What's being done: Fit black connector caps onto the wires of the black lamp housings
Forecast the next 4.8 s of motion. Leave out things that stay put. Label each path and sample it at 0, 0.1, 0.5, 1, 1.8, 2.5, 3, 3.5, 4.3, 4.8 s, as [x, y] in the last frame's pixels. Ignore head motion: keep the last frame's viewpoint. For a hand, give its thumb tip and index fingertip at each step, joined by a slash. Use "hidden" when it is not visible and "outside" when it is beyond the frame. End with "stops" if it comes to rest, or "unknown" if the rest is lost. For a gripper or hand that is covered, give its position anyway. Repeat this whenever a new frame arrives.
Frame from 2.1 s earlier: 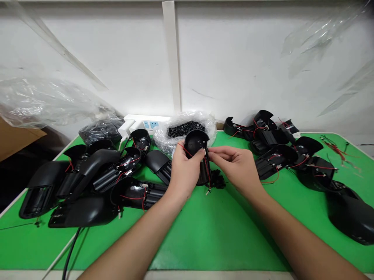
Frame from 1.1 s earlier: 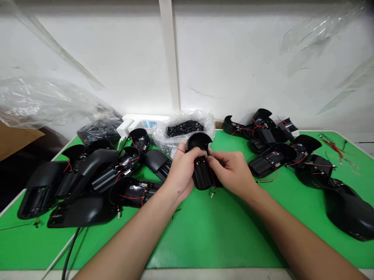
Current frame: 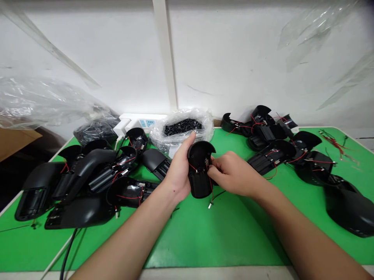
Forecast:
black lamp housing with red wires: [200, 169] [201, 169] [202, 171] [201, 170] [199, 169] [198, 168] [201, 163] [193, 165] [196, 168] [197, 167]
left hand: [196, 132]/[210, 146] [198, 133]/[210, 148] [198, 137]/[208, 153] [196, 134]/[208, 153] [194, 134]/[209, 147] [190, 133]/[210, 147] [199, 132]/[209, 149] [210, 153]/[209, 151] [179, 124]/[212, 143] [191, 127]/[215, 141]
right hand: [208, 170]/[224, 178] [209, 171]/[225, 179] [208, 173]/[225, 182] [208, 173]/[225, 183] [209, 169]/[223, 179] [208, 169]/[223, 180] [210, 158]/[224, 172] [225, 138]/[230, 161] [220, 139]/[225, 163] [219, 140]/[224, 164]

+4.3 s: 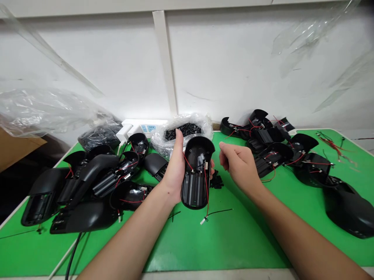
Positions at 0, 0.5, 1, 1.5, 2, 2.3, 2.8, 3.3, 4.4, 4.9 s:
black lamp housing with red wires: [196, 172] [197, 171] [198, 173] [199, 174] [198, 172] [199, 171] [199, 168] [202, 171] [206, 167] [236, 210]
left hand: [179, 130]/[212, 148] [190, 133]/[214, 145] [193, 133]/[216, 149] [193, 133]/[218, 152] [184, 130]/[209, 157] [197, 134]/[210, 158] [195, 133]/[207, 144] [216, 161]/[203, 143] [218, 163]/[212, 148] [235, 209]/[229, 212]
right hand: [219, 144]/[224, 166] [218, 144]/[223, 167] [217, 145]/[223, 167] [219, 143]/[222, 167] [223, 140]/[225, 163] [225, 140]/[225, 162] [212, 158]/[202, 141] [213, 149]/[202, 135] [242, 134]/[220, 132] [201, 178]/[208, 194]

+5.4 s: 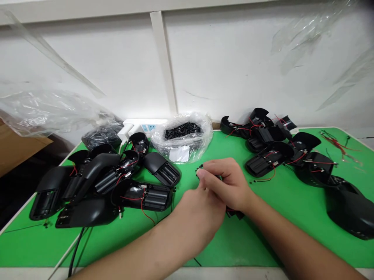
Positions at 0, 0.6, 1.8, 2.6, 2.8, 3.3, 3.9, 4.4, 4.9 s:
black lamp housing with red wires: [231, 208] [199, 175] [181, 169] [181, 171] stops
left hand: [229, 212]/[228, 201] [204, 161]/[193, 145] [186, 157]/[177, 145] [187, 159]/[180, 151] [186, 159]/[179, 151] [187, 160]/[180, 151] [188, 160]/[181, 151] [191, 163]/[180, 149] [193, 162]/[180, 147]
right hand: [197, 172]/[214, 194] [209, 149]/[194, 142] [198, 168]/[183, 151] [198, 171]/[183, 154] [198, 171]/[183, 154] [199, 169]/[183, 155] [198, 166]/[185, 156] stops

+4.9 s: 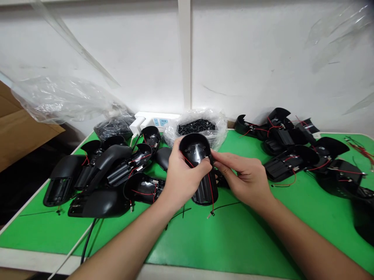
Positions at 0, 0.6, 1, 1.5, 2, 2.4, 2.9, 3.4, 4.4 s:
left hand: [212, 159]/[197, 142] [210, 158]/[198, 144] [206, 157]/[198, 146] [205, 154]/[198, 149] stops
right hand: [218, 165]/[208, 151] [218, 162]/[207, 151] [214, 165]/[214, 162] [212, 169]/[215, 170] [213, 167]/[214, 170] [216, 165]/[213, 167] [210, 166]/[217, 171] stops

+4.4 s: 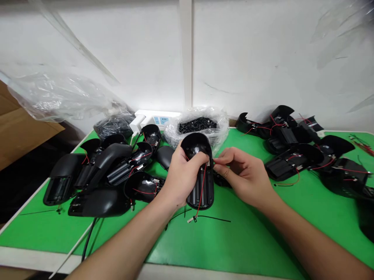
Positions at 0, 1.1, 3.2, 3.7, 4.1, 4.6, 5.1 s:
black lamp housing with red wires: [199, 170] [198, 170] hidden [135, 119] [135, 124] stops
black lamp housing with red wires: [293, 162] [293, 162] [293, 162] [293, 162] [293, 162] [311, 155] [242, 123]
right hand: [214, 165]/[218, 170] [214, 165]/[219, 171] [220, 154]/[217, 157] [217, 157]/[214, 160] [213, 159]/[207, 156] [211, 162]/[205, 156] unknown

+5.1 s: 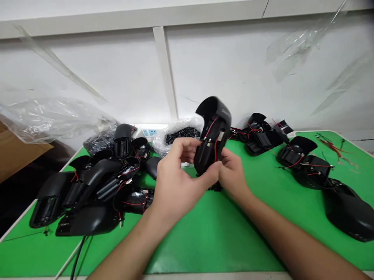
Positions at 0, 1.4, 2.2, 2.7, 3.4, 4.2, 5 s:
black lamp housing with red wires: [212, 136] [211, 143] [212, 145] [214, 149] [214, 148] [216, 147] [207, 155]
left hand: [218, 165]/[203, 148] [204, 166]/[204, 164] [206, 176]/[213, 168] [209, 182]/[217, 178] [205, 176]/[210, 175] [209, 172]/[200, 170] [201, 159]/[189, 148]

